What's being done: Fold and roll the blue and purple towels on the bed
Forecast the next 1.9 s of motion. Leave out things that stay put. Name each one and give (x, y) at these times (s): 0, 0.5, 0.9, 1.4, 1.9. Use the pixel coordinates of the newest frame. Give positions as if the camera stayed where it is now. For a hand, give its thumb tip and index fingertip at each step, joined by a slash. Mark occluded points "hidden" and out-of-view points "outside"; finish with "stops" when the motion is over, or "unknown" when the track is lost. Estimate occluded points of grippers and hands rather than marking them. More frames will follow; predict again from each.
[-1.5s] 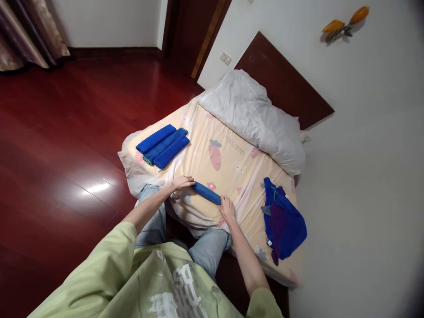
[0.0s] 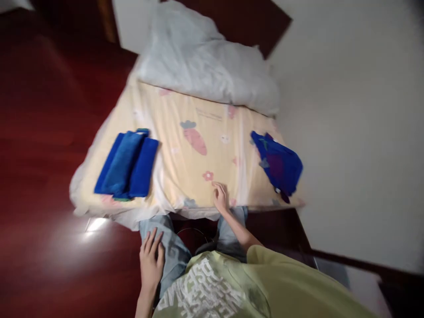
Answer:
purple towel: (276, 170) (276, 170) (276, 170) (280, 167) (286, 164)
left hand: (160, 245)/(163, 232) (169, 230)/(165, 220) (171, 229)/(166, 223) stops
right hand: (217, 191)/(211, 186) (247, 210)/(244, 207) (282, 206)/(282, 200) (288, 202)/(285, 197) (286, 180)/(282, 174)

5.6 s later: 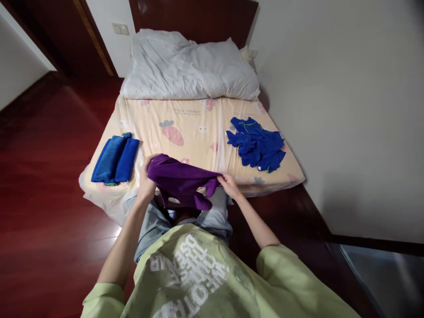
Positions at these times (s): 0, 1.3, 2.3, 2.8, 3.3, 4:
purple towel: (182, 180) (224, 164) (218, 173) (231, 167) (211, 169) (186, 160)
left hand: (162, 167)/(163, 156) (200, 163)/(209, 158) (204, 176)/(205, 176) (165, 189)/(165, 189) (118, 177)/(120, 174) (69, 139)/(62, 132)
right hand: (215, 176)/(214, 178) (255, 127)/(255, 138) (247, 143)/(239, 140) (318, 113)/(315, 105) (317, 120)/(315, 116) (292, 134)/(293, 132)

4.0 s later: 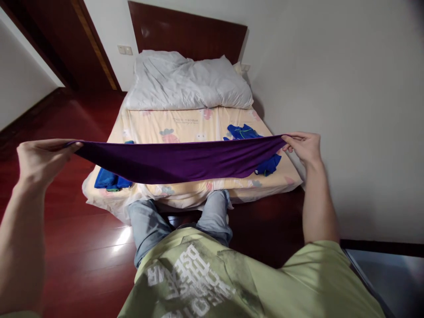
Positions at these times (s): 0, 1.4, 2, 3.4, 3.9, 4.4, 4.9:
purple towel: (185, 162) (188, 153) (190, 168) (184, 177) (184, 174) (187, 171) (188, 167)
left hand: (83, 144)/(76, 139) (128, 169)/(127, 169) (143, 181)/(142, 184) unknown
right hand: (282, 137)/(282, 135) (244, 161)/(248, 160) (234, 170)/(236, 170) (221, 149)/(220, 147) (226, 144)/(227, 145) (222, 151)/(222, 146) (202, 176)/(199, 176)

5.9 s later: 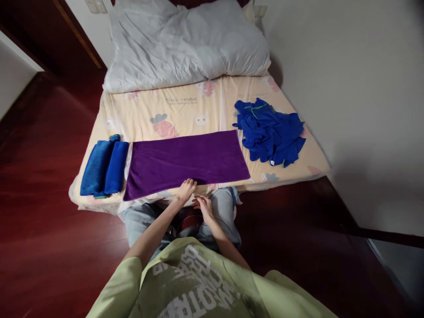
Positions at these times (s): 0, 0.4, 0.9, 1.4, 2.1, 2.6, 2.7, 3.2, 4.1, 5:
purple towel: (185, 162) (185, 162) (185, 162) (190, 162) (189, 162) (189, 162) (189, 161) (186, 153) (152, 93) (162, 139)
left hand: (192, 187)/(195, 186) (194, 187)/(196, 187) (192, 191)/(196, 190) (183, 140)/(186, 141) (187, 137)/(186, 135) (185, 132)/(185, 129) (184, 131)/(185, 129) (172, 107)/(170, 107) outside outside
right hand: (197, 197)/(195, 198) (197, 195)/(194, 197) (195, 189)/(193, 191) (195, 186)/(194, 192) (193, 187)/(197, 191) (193, 189)/(197, 193) (194, 190)/(197, 193) (205, 183)/(206, 186) outside/(256, 7) (285, 83)/(297, 82)

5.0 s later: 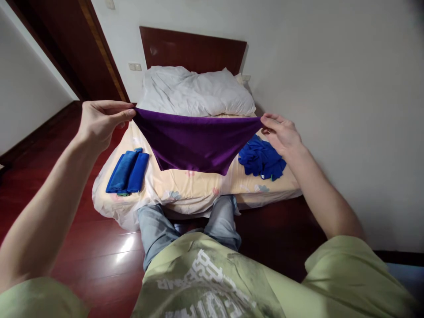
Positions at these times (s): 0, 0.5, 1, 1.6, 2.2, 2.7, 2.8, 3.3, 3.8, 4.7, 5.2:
purple towel: (195, 141) (195, 159) (191, 127) (191, 165) (192, 171) (192, 171) (191, 171) (191, 173) (191, 170) stops
left hand: (139, 114)/(129, 105) (157, 130)/(152, 129) (155, 133)/(152, 132) (166, 182)/(164, 183) (165, 192)/(164, 195) (177, 171)/(175, 166) (180, 168)/(176, 162) (180, 163)/(176, 157) (184, 172)/(184, 165) (169, 191)/(173, 186) (168, 183)/(168, 186)
right hand: (257, 117)/(263, 117) (232, 129)/(237, 128) (227, 134)/(231, 132) (214, 179)/(216, 181) (216, 186)/(219, 187) (207, 165)/(206, 161) (202, 163)/(203, 159) (201, 160)/(204, 155) (203, 166)/(199, 160) (220, 188)/(214, 184) (219, 179)/(220, 184)

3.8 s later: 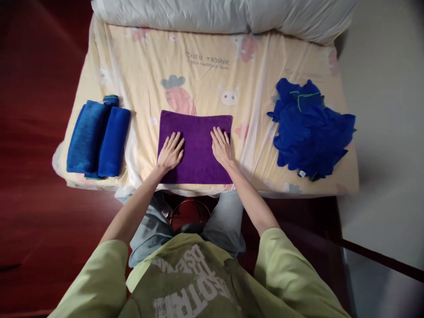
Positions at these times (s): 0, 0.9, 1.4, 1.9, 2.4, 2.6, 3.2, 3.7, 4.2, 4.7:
left hand: (183, 151)/(185, 138) (159, 179)/(165, 171) (157, 170)/(159, 170) (158, 170)/(158, 173) (154, 168)/(155, 175) (154, 169)/(155, 176) (155, 171)/(155, 178) (156, 171)/(155, 178) stops
right hand: (214, 143)/(210, 132) (233, 183)/(226, 175) (235, 170)/(235, 175) (237, 168)/(236, 174) (237, 169)/(234, 175) (235, 169)/(233, 175) (234, 169)/(232, 175) (233, 169)/(231, 174) (233, 169)/(232, 174) (232, 170)/(232, 170)

